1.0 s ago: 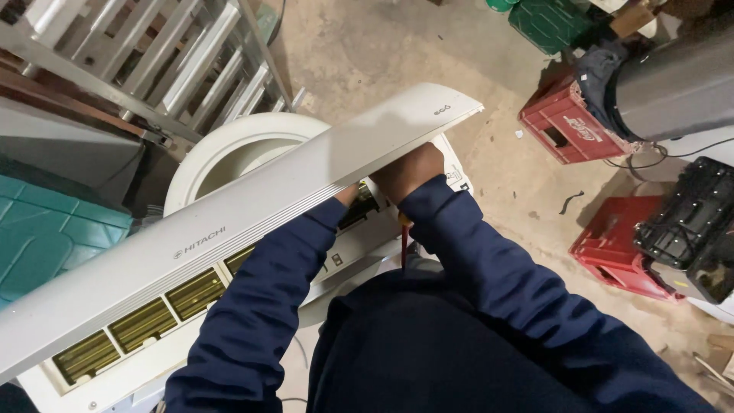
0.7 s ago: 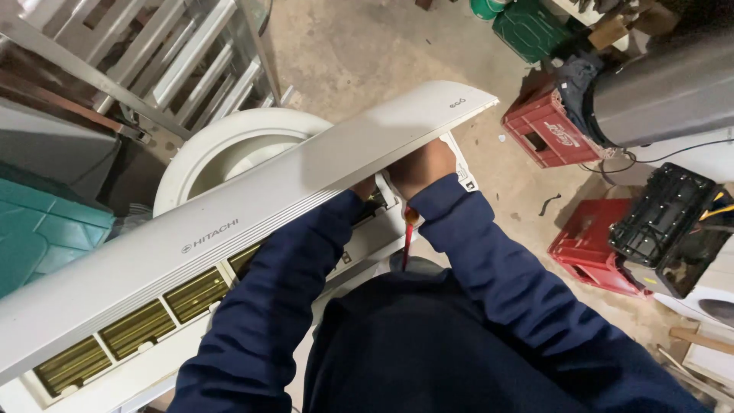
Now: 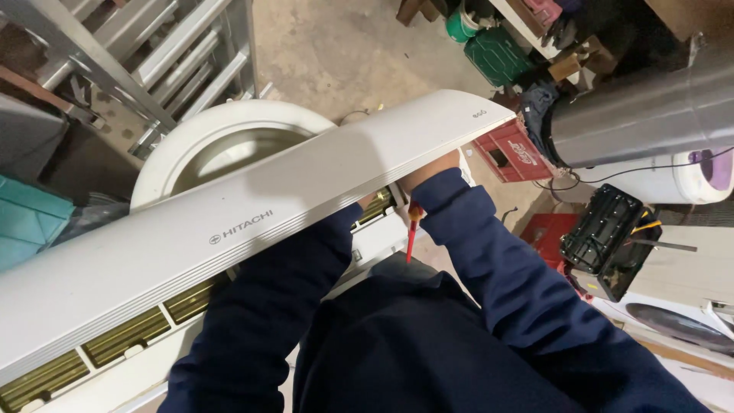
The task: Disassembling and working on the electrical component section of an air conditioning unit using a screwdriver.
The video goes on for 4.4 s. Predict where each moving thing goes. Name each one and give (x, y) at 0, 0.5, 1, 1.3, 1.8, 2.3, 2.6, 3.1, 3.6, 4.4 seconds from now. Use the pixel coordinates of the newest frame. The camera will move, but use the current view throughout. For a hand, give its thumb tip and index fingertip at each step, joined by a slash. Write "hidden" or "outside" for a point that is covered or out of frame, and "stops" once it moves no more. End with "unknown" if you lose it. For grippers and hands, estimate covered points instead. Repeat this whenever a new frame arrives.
red and yellow screwdriver: (414, 219) (422, 216) (421, 212) (415, 217) (433, 229) (467, 259) (463, 186) (447, 183) (445, 179) (454, 184)
white Hitachi air conditioner front panel: (235, 201) (253, 196) (261, 197) (261, 200) (259, 199) (239, 206) (235, 203) (240, 203) (241, 207) (232, 201)
left hand: (350, 150)/(344, 141) (338, 151)/(331, 143) (340, 156)/(332, 148) (344, 156)/(336, 148) (337, 156)/(329, 147) (333, 155)/(323, 146) (333, 154)/(324, 145) (333, 156)/(323, 146) (340, 157)/(329, 147) (340, 160)/(330, 150)
right hand: (388, 142)/(385, 124) (403, 140)/(406, 122) (410, 138)/(411, 122) (388, 144)/(392, 121) (424, 166)/(428, 151) (492, 260)/(486, 238) (476, 205)/(487, 192) (458, 197)/(469, 187) (442, 186)/(460, 185) (451, 193)/(467, 178)

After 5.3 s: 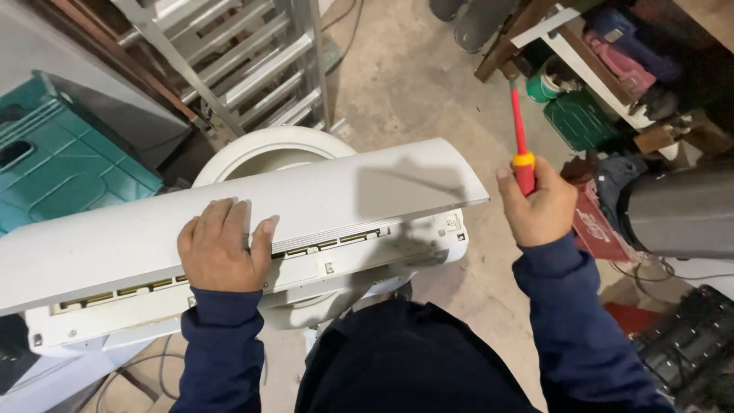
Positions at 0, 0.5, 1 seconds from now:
red and yellow screwdriver: (522, 147) (459, 182) (428, 165)
white Hitachi air conditioner front panel: (235, 218) (264, 236) (258, 238)
left hand: (273, 220)/(242, 202) (253, 277)/(227, 256) (170, 250)/(110, 239)
right hand: (499, 176)/(513, 170) (464, 197)/(464, 178) (438, 180)/(436, 165)

